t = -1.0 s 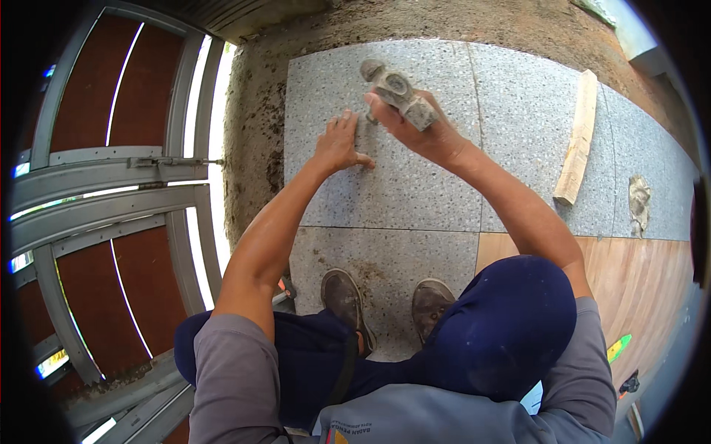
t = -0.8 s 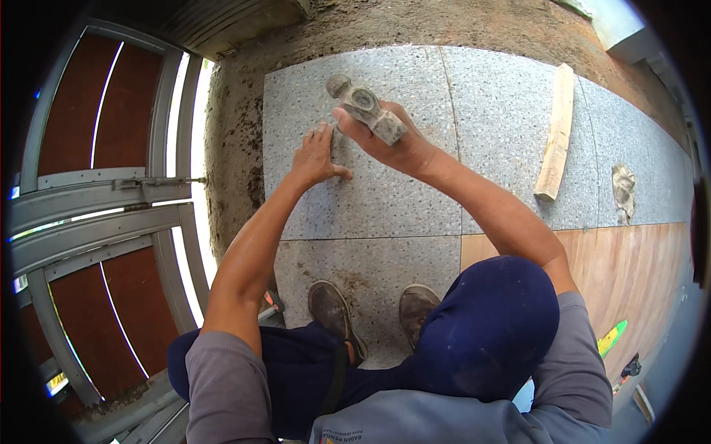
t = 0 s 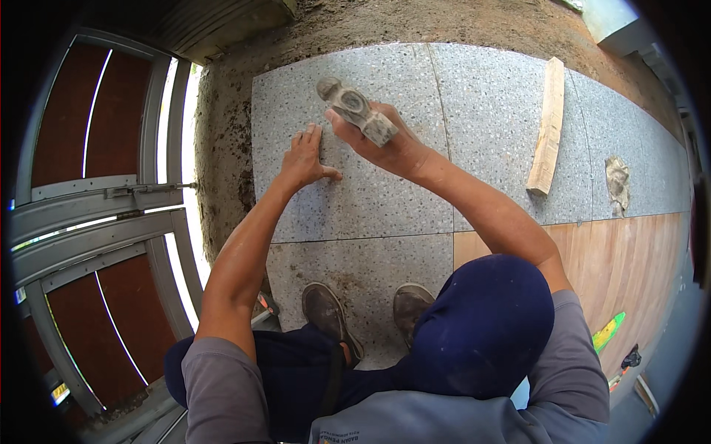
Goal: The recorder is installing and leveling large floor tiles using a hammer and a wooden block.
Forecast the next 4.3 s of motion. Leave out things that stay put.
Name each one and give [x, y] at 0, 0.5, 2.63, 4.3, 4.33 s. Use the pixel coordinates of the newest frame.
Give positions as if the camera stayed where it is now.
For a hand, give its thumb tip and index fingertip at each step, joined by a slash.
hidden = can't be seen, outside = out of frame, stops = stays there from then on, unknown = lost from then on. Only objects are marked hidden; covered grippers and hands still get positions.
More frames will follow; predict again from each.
ball-peen hammer: [353, 113] [366, 90] [543, 269] hidden hidden
left hand: [336, 181]/[317, 127] [337, 181]/[318, 126] [421, 250]/[438, 224] [268, 226]/[257, 202] [264, 221]/[254, 197]
right hand: [336, 124]/[336, 122] [341, 104]/[344, 99] [537, 274]/[545, 287] [416, 67]/[429, 46] [416, 68]/[428, 47]

